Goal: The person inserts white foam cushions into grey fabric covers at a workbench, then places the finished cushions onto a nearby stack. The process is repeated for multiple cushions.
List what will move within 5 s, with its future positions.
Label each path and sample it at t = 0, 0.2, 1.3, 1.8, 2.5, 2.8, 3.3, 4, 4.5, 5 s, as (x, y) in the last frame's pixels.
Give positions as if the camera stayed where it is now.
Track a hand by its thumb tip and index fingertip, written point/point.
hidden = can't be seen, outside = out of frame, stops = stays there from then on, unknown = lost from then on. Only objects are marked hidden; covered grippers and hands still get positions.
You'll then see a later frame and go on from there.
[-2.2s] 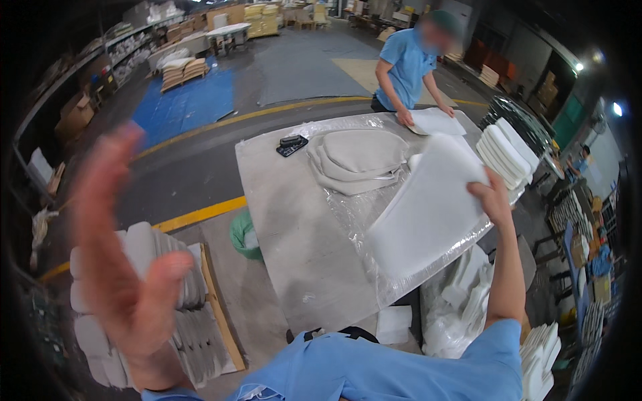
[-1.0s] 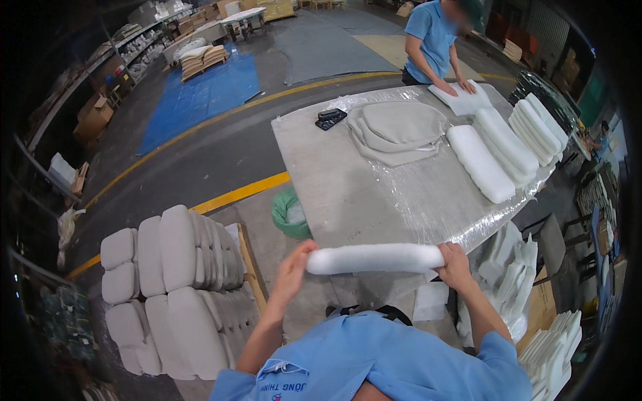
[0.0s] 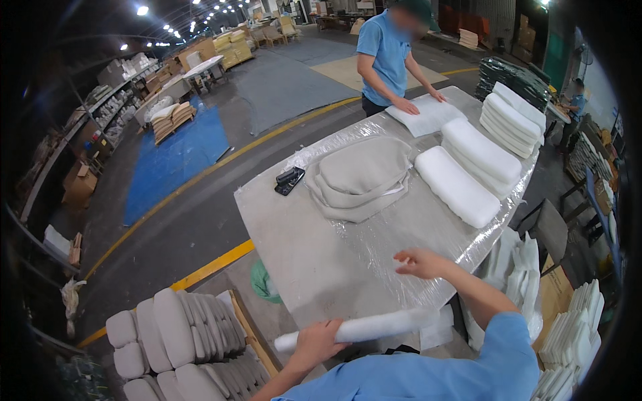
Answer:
grey fabric cover: (361, 168) (361, 168) (327, 247) (328, 251) (351, 250) (365, 254) (385, 251) (352, 278) (344, 289) (321, 273)
left hand: (348, 344)/(342, 325) (341, 346)/(340, 324) (343, 351)/(341, 329) (347, 348)/(344, 325) (340, 307)/(331, 289) (318, 252)/(316, 237) (348, 239)/(349, 254) (296, 236)/(291, 241) (325, 259)/(330, 268) (286, 263)/(295, 252)
right hand: (394, 273)/(394, 260) (354, 225)/(354, 214) (314, 197)/(312, 194) (311, 238)/(303, 231) (366, 212)/(366, 214) (398, 212)/(382, 204) (428, 202)/(427, 191) (366, 228)/(360, 197) (339, 244)/(337, 215) (338, 274)/(339, 264)

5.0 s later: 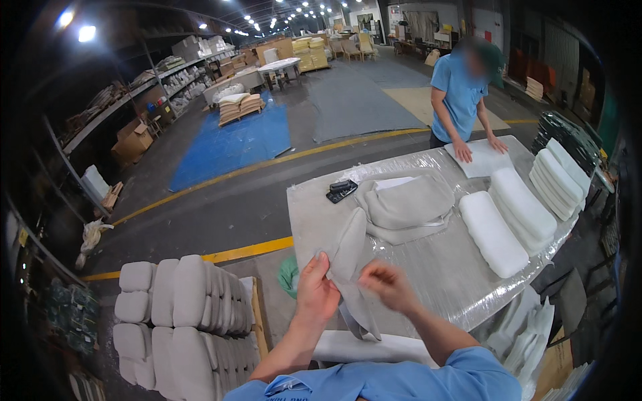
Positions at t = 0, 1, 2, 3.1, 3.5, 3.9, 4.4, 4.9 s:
white foam cushion: (361, 349) (361, 349) (361, 349) hidden hidden (369, 344) (362, 330) (334, 341)
grey fabric cover: (349, 271) (378, 283) (370, 333) (326, 343) (350, 342) (351, 340) (353, 327) (329, 339)
left hand: (322, 254)/(332, 247) (312, 300)/(339, 279) (317, 327)/(324, 329) (285, 341)/(292, 338) (299, 347)/(297, 334) (302, 349)/(303, 336) (301, 338)/(305, 332) (289, 314)/(290, 310)
right hand: (362, 279)/(366, 270) (427, 268)/(424, 258) (333, 333)/(338, 337) (292, 334)/(291, 335) (312, 311)/(311, 308) (415, 351)/(412, 326) (419, 324)/(424, 320) (389, 360)/(393, 351)

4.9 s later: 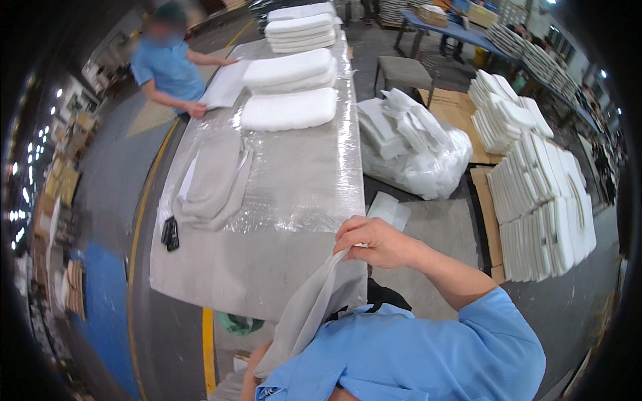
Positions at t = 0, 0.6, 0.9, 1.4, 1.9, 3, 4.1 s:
white foam cushion: (311, 306) (349, 239) (347, 242) (366, 240) stops
grey fabric cover: (306, 311) (328, 288) (326, 290) (316, 302) (318, 302) (301, 299) (298, 288)
left hand: (271, 338)/(268, 336) (318, 279)/(309, 273) (313, 308)/(308, 300) (332, 272)/(342, 258) (316, 274)/(326, 277) (337, 273)/(341, 270) (340, 258)/(328, 258)
right hand: (346, 260)/(337, 252) (372, 243)/(360, 253) (356, 253)/(328, 271) (350, 270)/(347, 276) (353, 284)/(338, 281) (337, 289)/(341, 281) (345, 264)/(336, 269)

